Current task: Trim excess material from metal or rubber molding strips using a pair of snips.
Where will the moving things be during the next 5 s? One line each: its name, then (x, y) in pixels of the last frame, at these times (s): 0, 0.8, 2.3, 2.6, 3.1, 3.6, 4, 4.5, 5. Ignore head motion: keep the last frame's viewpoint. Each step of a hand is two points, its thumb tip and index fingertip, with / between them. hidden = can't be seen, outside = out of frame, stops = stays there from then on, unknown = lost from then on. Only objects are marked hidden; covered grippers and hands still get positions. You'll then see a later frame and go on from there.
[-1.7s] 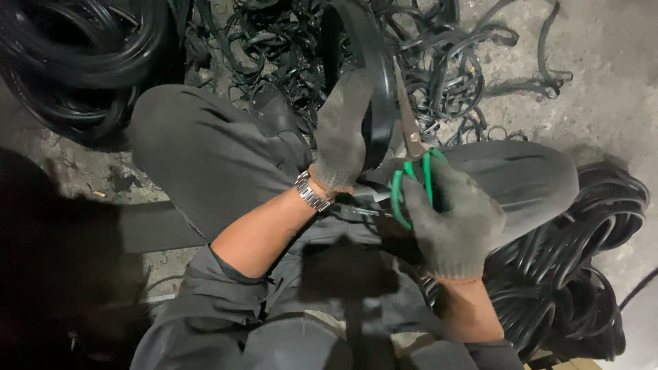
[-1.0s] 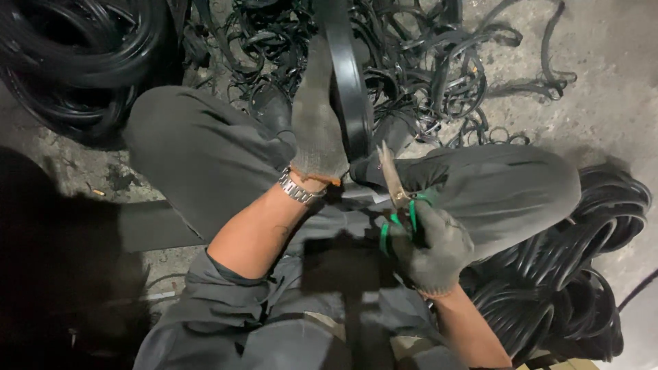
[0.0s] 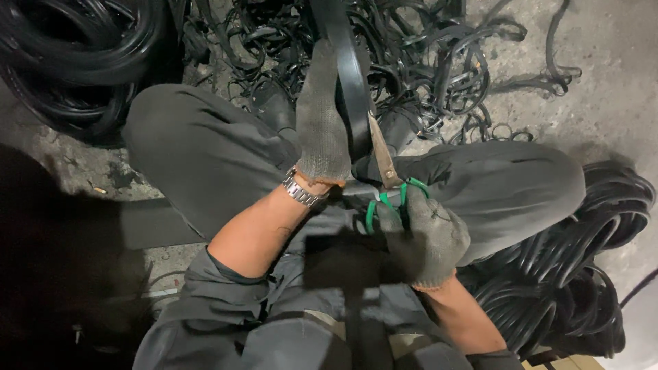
green-handled snips: (389, 175) (388, 171) (393, 168) (393, 165) (400, 151) (431, 116) (402, 115) (395, 170) (380, 186)
black rubber molding ring: (351, 77) (348, 78) (354, 70) (351, 67) (360, 65) (377, 75) (379, 84) (339, 81) (323, 76)
left hand: (328, 71)/(348, 68) (325, 66)/(348, 71) (336, 78)/(354, 64) (337, 83)/(349, 68) (348, 87)/(351, 65) (366, 104)/(373, 84) (360, 103)/(375, 85) (311, 53)/(343, 61) (289, 55)/(324, 55)
right hand: (380, 200)/(406, 186) (382, 195)/(407, 181) (388, 202)/(417, 180) (392, 205)/(414, 180) (396, 188)/(418, 163) (423, 147)/(438, 125) (382, 164)/(398, 123) (396, 198)/(405, 170) (375, 214)/(397, 191)

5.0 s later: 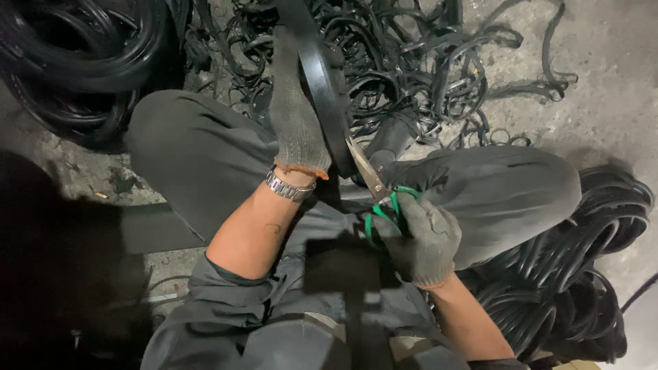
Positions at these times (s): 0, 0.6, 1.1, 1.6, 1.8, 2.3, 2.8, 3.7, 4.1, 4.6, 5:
green-handled snips: (378, 190) (373, 185) (372, 178) (374, 170) (378, 167) (381, 163) (383, 156) (395, 142) (393, 140) (385, 175) (371, 169)
black rubber molding ring: (322, 82) (321, 82) (327, 80) (332, 78) (338, 78) (341, 76) (345, 74) (355, 68) (354, 76) (347, 77) (330, 79)
left hand: (288, 61)/(323, 61) (295, 71)/(323, 71) (305, 80)/(325, 79) (306, 73)/(330, 75) (312, 69)/(342, 81) (318, 66)/(348, 70) (327, 70)/(352, 72) (347, 80)/(370, 79) (350, 73)/(367, 64) (317, 61)/(350, 70) (312, 81)/(328, 78)
right hand: (373, 218)/(395, 195) (369, 212)/(392, 192) (369, 210)/(391, 188) (381, 210)/(375, 202) (383, 208)/(377, 196) (383, 200)/(392, 180) (389, 201)/(380, 190) (391, 180)/(408, 159) (389, 178)/(410, 158) (379, 202)/(399, 180) (363, 194)/(388, 174)

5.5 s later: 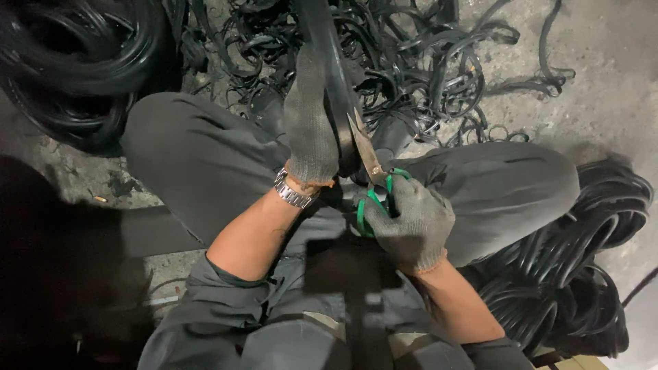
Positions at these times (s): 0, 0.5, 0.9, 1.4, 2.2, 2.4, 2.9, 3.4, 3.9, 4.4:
green-handled snips: (375, 172) (379, 172) (385, 179) (376, 180) (376, 178) (379, 171) (380, 163) (391, 149) (434, 103) (398, 140)
black rubber molding ring: (336, 80) (335, 82) (339, 80) (336, 82) (340, 82) (344, 80) (348, 78) (359, 74) (386, 78) (376, 82)
left hand: (320, 83)/(337, 79) (315, 79)/(336, 77) (309, 62)/(351, 68) (307, 63)/(336, 70) (330, 85)/(342, 72) (323, 72)/(349, 66) (330, 78)/(353, 75) (348, 86)/(365, 76) (381, 110)/(391, 106) (366, 96)/(374, 85)
right hand: (367, 197)/(391, 180) (374, 201)/(393, 190) (385, 205)/(398, 189) (370, 205)/(386, 194) (368, 209)/(376, 201) (370, 205)/(384, 190) (378, 207)/(374, 193) (381, 182)/(398, 170) (424, 136)/(431, 131) (368, 174)/(382, 144)

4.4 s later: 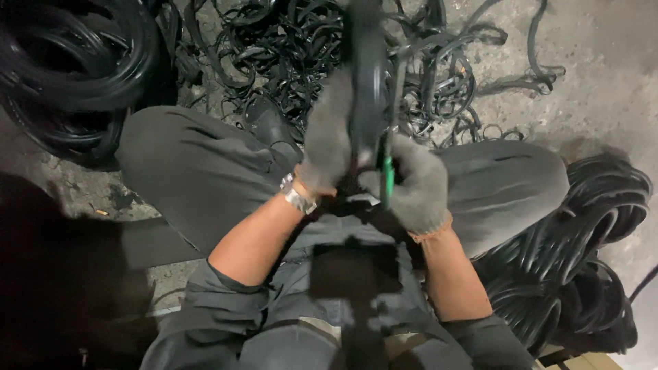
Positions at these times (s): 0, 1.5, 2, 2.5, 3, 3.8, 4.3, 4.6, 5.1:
green-handled snips: (391, 139) (362, 178) (364, 176) (368, 156) (375, 169) (367, 173) (367, 173) (391, 131) (393, 188)
black rubber molding ring: (367, 82) (314, 88) (319, 87) (332, 82) (333, 77) (326, 86) (328, 85) (352, 78) (339, 86)
left hand: (357, 96)/(365, 85) (283, 52)/(320, 56) (291, 69)/(324, 64) (308, 73)/(338, 79) (298, 56)/(336, 52) (299, 78)/(321, 75) (301, 74)/(322, 68) (337, 91)/(347, 68) (306, 54)/(349, 66)
right hand: (362, 174)/(376, 143) (360, 200)/(371, 192) (358, 200)/(375, 191) (363, 189)/(384, 173) (374, 195)/(386, 182) (358, 194)/(379, 186) (358, 198)/(383, 186) (384, 167)/(402, 154) (392, 207)/(402, 189)

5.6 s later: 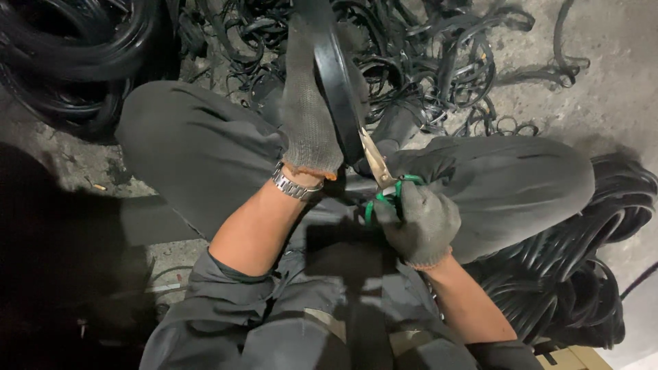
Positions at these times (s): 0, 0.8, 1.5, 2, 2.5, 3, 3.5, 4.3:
green-handled snips: (385, 179) (387, 168) (388, 160) (386, 142) (393, 148) (386, 175) (383, 182) (379, 171)
black rubber molding ring: (337, 78) (345, 74) (348, 67) (348, 61) (345, 66) (346, 68) (338, 76) (342, 73)
left hand: (303, 54)/(342, 63) (339, 90)/(348, 84) (334, 75)/(339, 51) (344, 76)/(339, 47) (336, 70)/(355, 68) (314, 38)/(355, 51) (313, 59)/(341, 61) (328, 71)/(342, 68)
right hand: (375, 201)/(398, 186) (376, 196)/(405, 183) (382, 192)/(404, 184) (391, 186)/(380, 169) (388, 179)/(404, 165) (383, 205)/(398, 184) (376, 211)/(396, 193) (369, 198)/(395, 183)

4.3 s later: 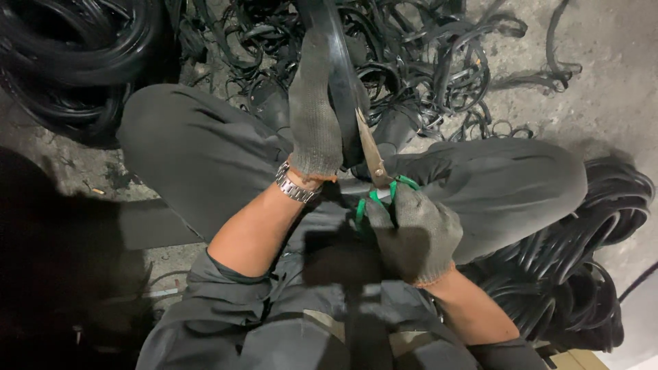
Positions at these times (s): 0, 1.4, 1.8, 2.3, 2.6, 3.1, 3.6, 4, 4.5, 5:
green-handled snips: (378, 174) (388, 147) (448, 94) (421, 159) (391, 184) (382, 178) (375, 173) (377, 168) (379, 162) (385, 154)
black rubber molding ring: (342, 76) (353, 63) (382, 72) (372, 79) (355, 77) (346, 77) (343, 77) (346, 76) (348, 74) (354, 71)
left hand: (328, 74)/(342, 71) (356, 93)/(352, 65) (382, 108)/(389, 97) (353, 80)/(378, 75) (329, 53)/(366, 58) (318, 46)/(354, 56) (333, 80)/(347, 79) (319, 57)/(349, 60) (326, 62)/(356, 70) (335, 68)/(359, 65)
right hand: (369, 200)/(394, 186) (388, 189)/(385, 174) (436, 127)/(456, 121) (422, 186)/(435, 169) (388, 209)/(403, 192) (373, 206)/(391, 193) (366, 196)/(389, 186) (369, 199)/(388, 186) (372, 198)/(393, 178) (378, 190)/(394, 173)

